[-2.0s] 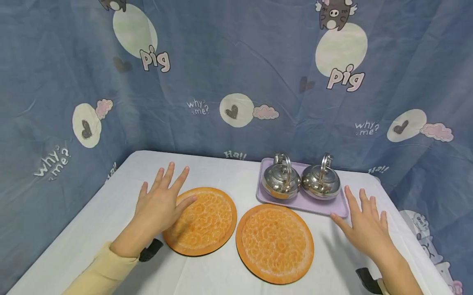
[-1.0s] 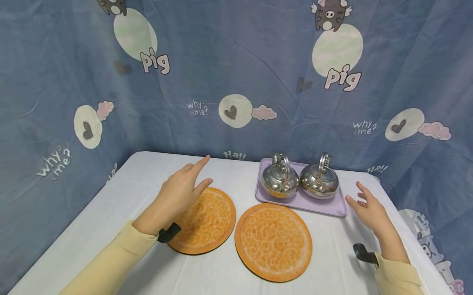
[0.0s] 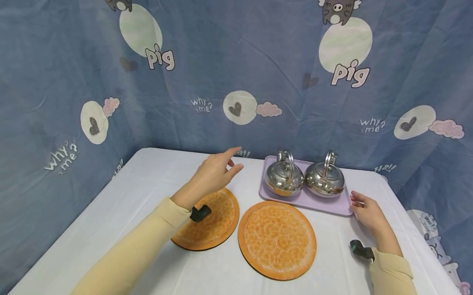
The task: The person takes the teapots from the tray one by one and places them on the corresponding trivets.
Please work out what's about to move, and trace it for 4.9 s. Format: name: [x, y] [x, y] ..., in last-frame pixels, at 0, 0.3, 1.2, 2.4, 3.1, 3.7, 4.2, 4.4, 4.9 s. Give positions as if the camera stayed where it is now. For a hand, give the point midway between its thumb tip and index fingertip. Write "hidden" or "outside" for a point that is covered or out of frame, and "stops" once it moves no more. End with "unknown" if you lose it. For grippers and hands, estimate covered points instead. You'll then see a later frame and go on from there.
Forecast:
stainless steel teapot: [285, 177] [285, 177] [285, 177] [286, 178] [285, 177] [280, 174] [275, 170] [273, 170] [266, 168]
left hand: [236, 157] [248, 160] [277, 159] [284, 157] [281, 155] [276, 153] [271, 149] [269, 148] [260, 146]

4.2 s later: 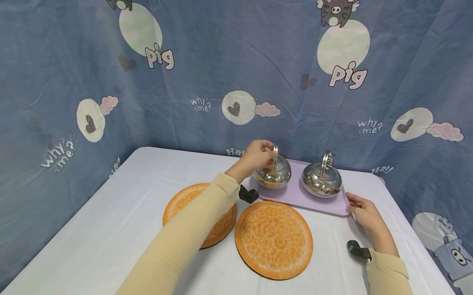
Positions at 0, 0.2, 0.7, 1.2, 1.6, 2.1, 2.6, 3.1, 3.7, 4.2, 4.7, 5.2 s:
stainless steel teapot: [273, 170] [271, 170] [264, 168] [252, 168] [241, 171] [226, 176] [215, 178] [203, 186] [196, 195] [194, 199] [194, 201] [195, 202]
left hand: [269, 149] [267, 148] [258, 146] [246, 144] [232, 147] [217, 151] [203, 156] [190, 163] [183, 174] [181, 177] [181, 181] [181, 181]

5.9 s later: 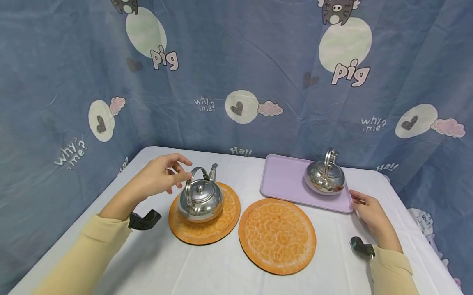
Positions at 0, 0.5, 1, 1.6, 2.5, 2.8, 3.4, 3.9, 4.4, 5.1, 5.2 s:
left hand: [187, 172] [203, 155] [234, 146] [265, 143] [301, 150] [310, 153] [315, 156] [319, 155] stops

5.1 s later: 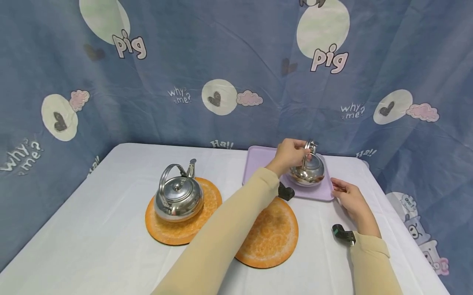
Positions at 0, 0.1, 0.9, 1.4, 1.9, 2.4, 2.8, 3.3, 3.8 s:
stainless steel teapot: [307, 167] [306, 167] [302, 169] [296, 173] [286, 180] [274, 191] [270, 199] [263, 210] [263, 219]
left hand: [302, 147] [302, 147] [298, 146] [291, 149] [281, 156] [270, 170] [264, 180] [257, 190] [258, 200]

